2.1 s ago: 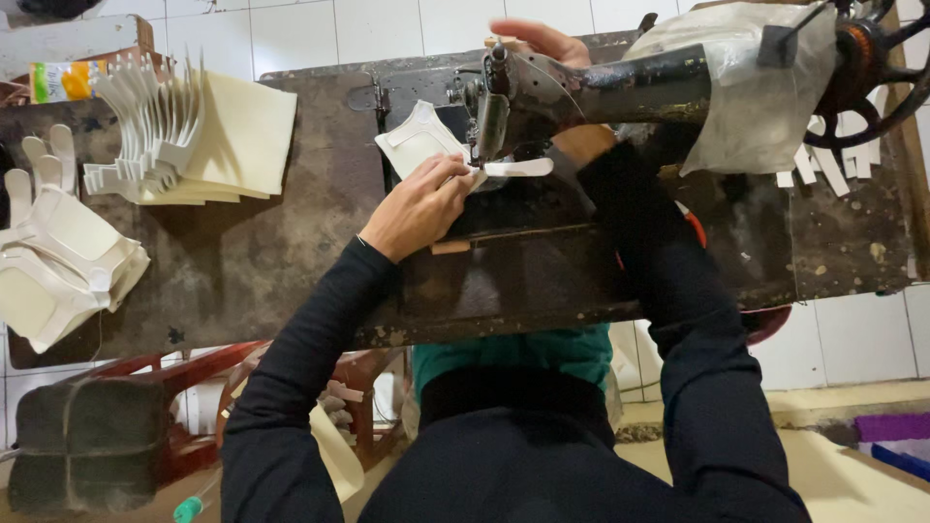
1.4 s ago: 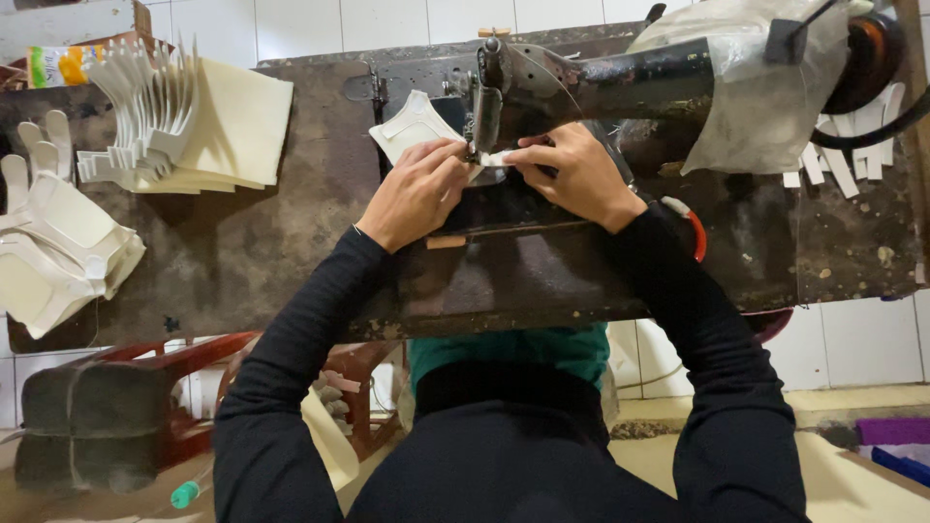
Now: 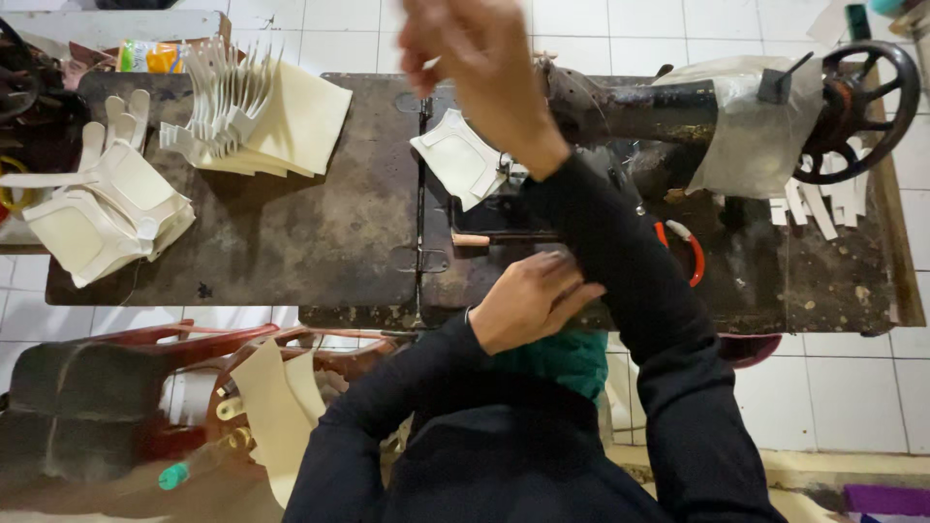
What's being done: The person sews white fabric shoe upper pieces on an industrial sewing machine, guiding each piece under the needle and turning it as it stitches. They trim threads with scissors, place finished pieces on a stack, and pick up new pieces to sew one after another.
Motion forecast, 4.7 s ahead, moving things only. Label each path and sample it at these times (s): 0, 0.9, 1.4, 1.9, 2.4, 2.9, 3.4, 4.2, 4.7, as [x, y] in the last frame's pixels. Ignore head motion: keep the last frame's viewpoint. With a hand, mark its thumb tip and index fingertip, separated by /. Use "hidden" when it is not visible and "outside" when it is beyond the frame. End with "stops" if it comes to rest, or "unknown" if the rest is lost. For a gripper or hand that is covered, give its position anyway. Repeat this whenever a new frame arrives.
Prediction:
left hand: [602, 310]/[593, 291] [402, 191]/[418, 197] unknown
right hand: [425, 17]/[410, 42] [355, 161]/[368, 160] [370, 327]/[376, 316] [417, 404]/[415, 390] [478, 196]/[488, 197] [390, 303]/[398, 286] [435, 161]/[438, 158] [392, 121]/[387, 138] [478, 208]/[478, 206]

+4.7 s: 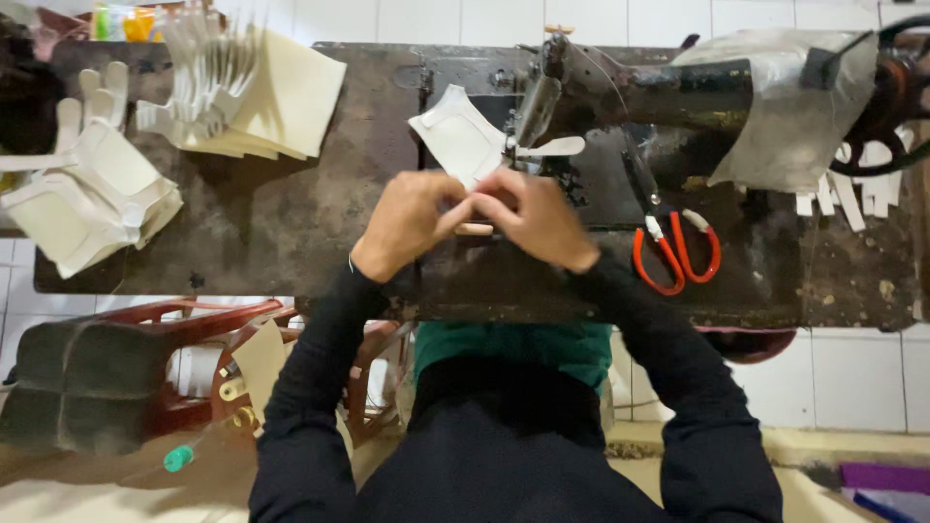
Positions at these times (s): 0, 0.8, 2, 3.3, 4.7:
white fabric shoe upper piece: [461, 138] [527, 179] [534, 177] [572, 170] [516, 115]
left hand: [478, 214]/[468, 204] [498, 188]/[497, 175] [489, 182]/[493, 169] [494, 161]/[487, 148] [509, 199]/[495, 189]
right hand: [481, 191]/[481, 189] [565, 93]/[570, 50] [551, 144]/[547, 147] [546, 131]/[544, 123] [555, 127]/[551, 119]

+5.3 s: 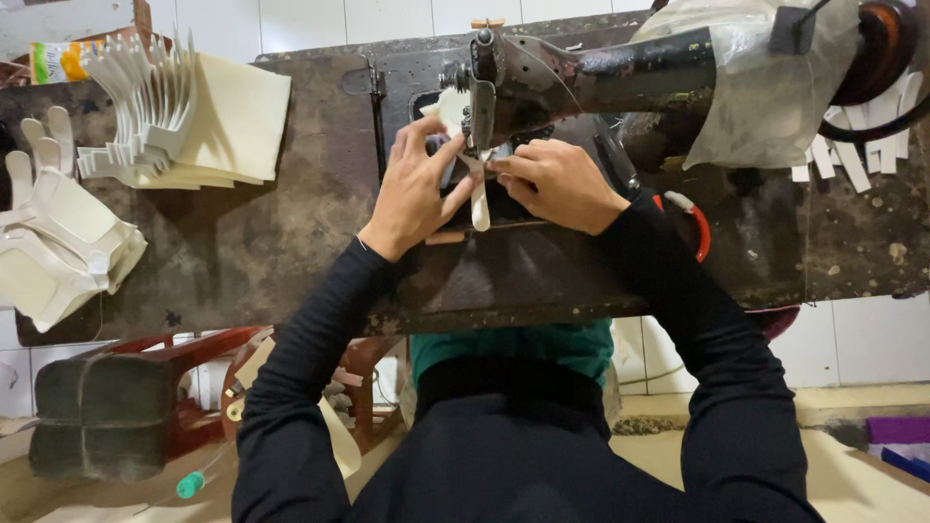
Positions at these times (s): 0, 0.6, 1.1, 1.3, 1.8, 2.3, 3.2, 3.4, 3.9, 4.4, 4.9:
white fabric shoe upper piece: [455, 119] [454, 83] [457, 59] [478, 36] [464, 42] [379, 94] [441, 262] [467, 266] [488, 247] [478, 229] [473, 215]
left hand: [471, 180]/[461, 136] [474, 190]/[466, 136] [467, 181]/[464, 134] [466, 174]/[464, 133] [465, 164]/[465, 138] [465, 177]/[457, 143] [469, 214]/[469, 183] [478, 217]/[476, 186] [487, 207]/[471, 176] [483, 186]/[461, 147] [477, 172]/[453, 148]
right hand: [506, 183]/[494, 166] [508, 185]/[492, 168] [509, 178]/[497, 164] [519, 140]/[522, 140] [511, 134]/[508, 108] [512, 138]/[509, 115] [516, 155]/[510, 149] [506, 185]/[491, 165] stops

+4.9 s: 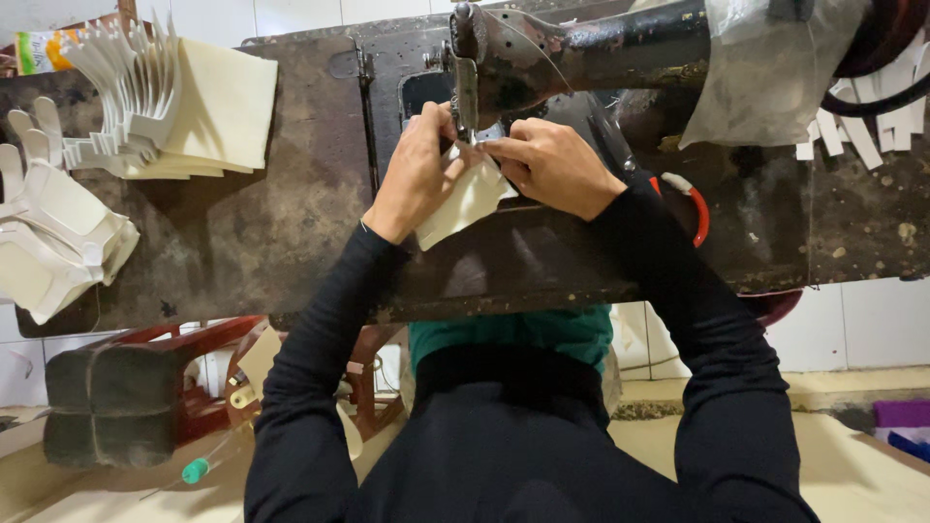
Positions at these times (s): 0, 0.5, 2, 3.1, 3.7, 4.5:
white fabric shoe upper piece: [465, 200] [459, 177] [420, 114] stops
white fabric shoe upper piece: hidden hidden hidden [402, 151] [433, 193] [373, 298]
left hand: [471, 157]/[446, 133] [491, 181]/[454, 148] [451, 156]/[430, 107] [425, 234]/[419, 246] [422, 232]/[418, 220] [353, 326]/[352, 308]
right hand: [504, 166]/[485, 148] [503, 166]/[483, 149] outside/[878, 7] [432, 174]/[416, 167] [432, 246]/[430, 219] [379, 318]/[344, 259]

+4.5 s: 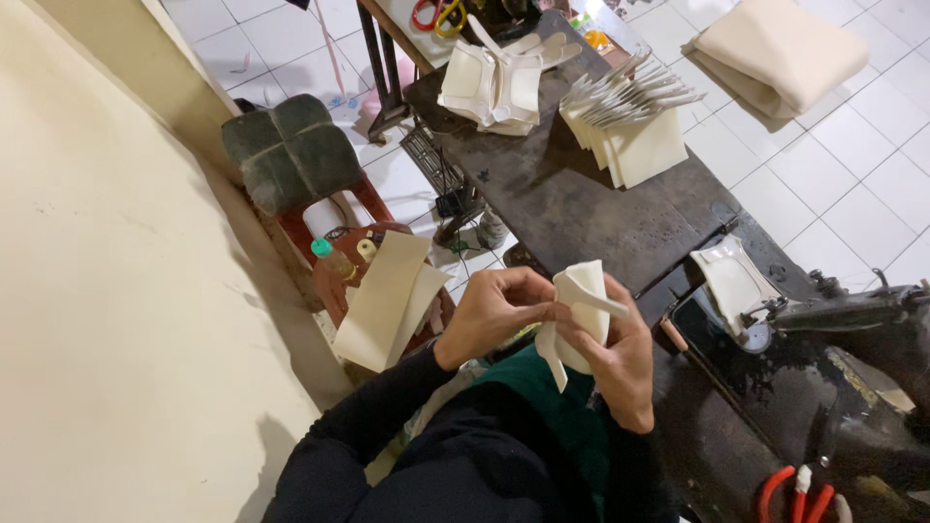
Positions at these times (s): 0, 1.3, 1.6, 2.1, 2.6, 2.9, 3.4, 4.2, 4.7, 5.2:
white fabric shoe upper piece: [581, 312] [693, 400] [705, 397] [701, 390] [698, 392] [699, 376] [693, 382] [697, 374] [714, 370] [693, 373]
left hand: [560, 310]/[558, 299] [685, 383]/[685, 367] [691, 377]/[687, 357] [689, 351]/[685, 346] [673, 344]/[693, 336] [652, 351]/[670, 346] [654, 348]/[679, 346] [670, 339]/[686, 334] [672, 334]/[687, 327] [668, 335]/[683, 322]
right hand: [563, 325]/[591, 274] [690, 385]/[693, 373] [695, 381]/[701, 385] [728, 377]/[723, 376] [692, 364]/[708, 369] [694, 355]/[727, 341] [697, 356]/[720, 339] [720, 342]/[732, 343] [747, 326]/[771, 327] [714, 348]/[723, 357]

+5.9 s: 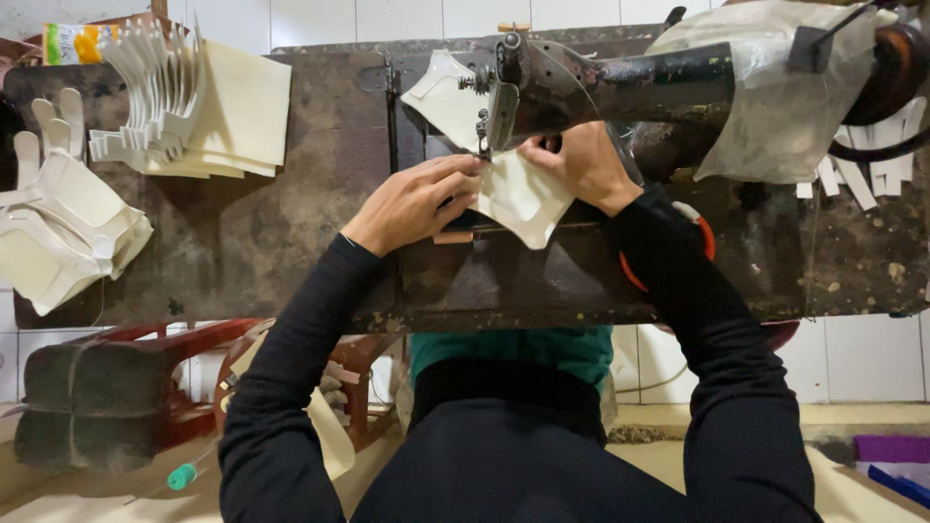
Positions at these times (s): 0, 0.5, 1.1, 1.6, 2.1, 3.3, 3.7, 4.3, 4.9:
white fabric shoe upper piece: [448, 99] [448, 99] [458, 91] [456, 100] [465, 102] [214, 253] [110, 212] [77, 220] [77, 220]
white fabric shoe upper piece: [522, 196] [528, 181] [522, 175] [522, 175] [522, 175] [522, 175] [522, 175] [522, 175] [539, 154]
large red-orange handled scissors: [683, 221] [683, 221] [646, 218] [609, 191] [582, 180] [672, 211] stops
left hand: [469, 202]/[468, 187] [483, 199]/[476, 188] [470, 84]/[472, 56] [497, 75]/[476, 54] [497, 70]/[481, 47] [204, 275]/[192, 257] [128, 200]/[58, 199] [402, 214]/[394, 199] [498, 190]/[505, 161]
right hand: [524, 149]/[533, 140] [540, 132]/[550, 127] [650, 250]/[671, 203] [587, 209]/[627, 186] [555, 200]/[594, 172] [274, 297]/[267, 229] [302, 298]/[272, 243] [555, 211]/[566, 187] [534, 205]/[536, 156]

